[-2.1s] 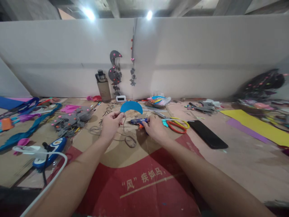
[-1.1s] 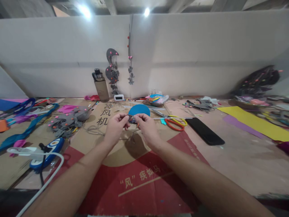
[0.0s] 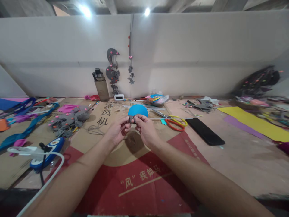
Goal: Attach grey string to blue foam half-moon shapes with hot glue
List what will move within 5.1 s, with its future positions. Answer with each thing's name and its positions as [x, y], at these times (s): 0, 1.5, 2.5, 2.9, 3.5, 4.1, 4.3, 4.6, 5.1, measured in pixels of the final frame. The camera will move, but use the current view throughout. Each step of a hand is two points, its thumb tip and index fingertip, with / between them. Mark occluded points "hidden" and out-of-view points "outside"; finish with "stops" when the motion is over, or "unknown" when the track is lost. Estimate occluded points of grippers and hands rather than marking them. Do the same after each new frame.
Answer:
blue foam half-moon: [138, 109] [123, 111] [105, 97] [106, 99] [112, 101] stops
blue hot glue gun: [132, 121] [132, 121] [138, 121] [141, 111] [141, 107] [136, 112] stops
grey string: [131, 134] [131, 131] [123, 135] [126, 134] stops
left hand: [130, 118]/[131, 120] [135, 121]/[132, 123] [116, 108]/[115, 110] [118, 109]/[116, 111] [121, 112]/[121, 115] stops
right hand: [135, 116]/[135, 119] [137, 121]/[136, 120] [143, 127]/[146, 126] [146, 118]/[147, 116] [142, 119]/[140, 113] [139, 120]/[137, 114] stops

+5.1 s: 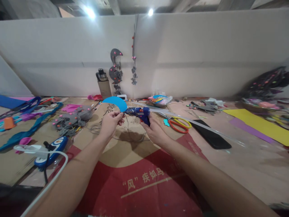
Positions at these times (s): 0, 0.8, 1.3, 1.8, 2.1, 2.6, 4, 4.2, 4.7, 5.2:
blue foam half-moon: [116, 101] [113, 99] [122, 101] [126, 102] [126, 102] [128, 102] [144, 112] [144, 112] [138, 107] [135, 105]
blue hot glue gun: [140, 112] [141, 112] [141, 119] [135, 122] stops
left hand: [125, 113]/[124, 116] [123, 111]/[122, 114] [130, 115]/[129, 118] [133, 117]/[131, 119] [133, 116]/[133, 119] [134, 117]/[134, 119] [134, 118]/[134, 120] [136, 118]/[135, 120] [132, 115]/[131, 118] [129, 113]/[128, 116]
right hand: [142, 121]/[141, 114] [143, 121]/[142, 114] [146, 120]/[147, 121] [135, 119]/[137, 120] [138, 116]/[139, 121] [138, 116]/[138, 120] [137, 119]/[136, 122] [137, 120]/[136, 123] [140, 119]/[138, 123] [142, 117]/[143, 121]

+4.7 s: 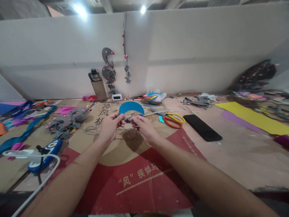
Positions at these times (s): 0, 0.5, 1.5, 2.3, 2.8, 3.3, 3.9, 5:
blue foam half-moon: [131, 106] [128, 104] [132, 106] [133, 110] [131, 108] [124, 101] [123, 103] [126, 106]
blue hot glue gun: [128, 121] [128, 121] [128, 121] hidden hidden [137, 121] [149, 108] [135, 113]
left hand: [125, 115]/[125, 117] [122, 112]/[122, 116] [126, 115]/[126, 118] [127, 118]/[126, 121] [126, 117]/[126, 119] [119, 111]/[119, 114] [118, 112]/[118, 115] [123, 116]/[123, 118]
right hand: [133, 117]/[132, 121] [135, 116]/[137, 119] [126, 128]/[129, 128] [128, 127]/[133, 127] [130, 126]/[134, 126] [139, 124]/[144, 124] [146, 119]/[148, 114] [136, 123]/[135, 118]

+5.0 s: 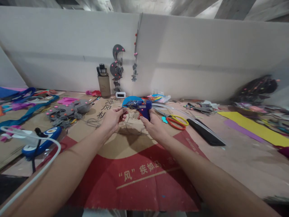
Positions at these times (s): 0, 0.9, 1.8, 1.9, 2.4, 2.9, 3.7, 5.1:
blue foam half-moon: [132, 99] [133, 99] [132, 99] [132, 99] [131, 97] [131, 96] [137, 96] [148, 103]
blue hot glue gun: [141, 107] [141, 107] [141, 107] [141, 106] [142, 106] [145, 110] [141, 119] [141, 119]
grey string: [128, 125] [127, 127] [127, 126] [127, 126] [127, 126] [127, 126] [130, 125] [135, 129]
left hand: [129, 108]/[127, 112] [129, 108]/[127, 111] [129, 107]/[127, 110] [128, 107]/[127, 110] [126, 107]/[125, 110] [125, 105]/[124, 108] [129, 105]/[130, 108] [138, 110]/[138, 115]
right hand: [141, 116]/[141, 112] [141, 115]/[140, 107] [141, 116]/[141, 107] [142, 116]/[142, 106] [142, 116]/[142, 106] [143, 116]/[143, 116] [135, 115]/[136, 113] [141, 109]/[140, 112]

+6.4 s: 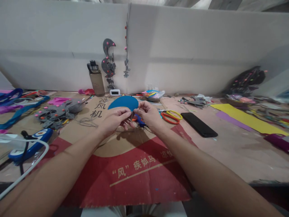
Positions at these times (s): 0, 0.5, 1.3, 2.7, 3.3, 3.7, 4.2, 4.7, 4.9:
blue foam half-moon: [125, 102] [122, 98] [114, 93] [90, 78] [87, 74] [109, 92] [110, 91] [113, 91] [113, 91]
blue hot glue gun: [139, 119] [139, 119] [139, 119] [132, 116] [133, 115] [145, 97] [139, 100] [133, 103] [133, 103]
grey string: [126, 131] [127, 128] [125, 125] [114, 130] [104, 125] [115, 126] [111, 124] stops
left hand: [134, 113]/[134, 116] [131, 110]/[131, 113] [124, 105]/[124, 107] [103, 91]/[102, 94] [98, 89]/[97, 90] [116, 103]/[115, 106] [118, 104]/[116, 108] [120, 105]/[119, 109] [120, 105]/[119, 109]
right hand: [134, 109]/[137, 108] [134, 109]/[134, 107] [132, 113]/[131, 117] [135, 118]/[139, 118] [138, 121]/[139, 121] [142, 110]/[144, 101] unknown

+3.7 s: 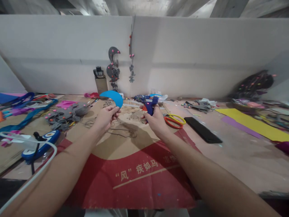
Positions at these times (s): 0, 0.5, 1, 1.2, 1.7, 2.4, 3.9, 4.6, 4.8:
blue foam half-moon: [113, 96] [115, 95] [117, 95] [118, 95] [116, 94] [115, 93] [118, 91] stops
blue hot glue gun: [148, 101] [142, 104] [137, 107] [136, 107] [136, 108] [136, 108] hidden [129, 118] [129, 118]
grey string: [119, 128] [115, 127] [114, 127] [114, 128] [114, 128] [113, 127] [121, 130] [125, 128] [125, 129]
left hand: [120, 107]/[118, 109] [122, 108]/[120, 111] [124, 108]/[123, 112] [124, 109]/[123, 112] [122, 108]/[122, 111] [121, 107]/[121, 110] [121, 106]/[121, 105] [126, 107]/[126, 108] [126, 107]/[126, 109]

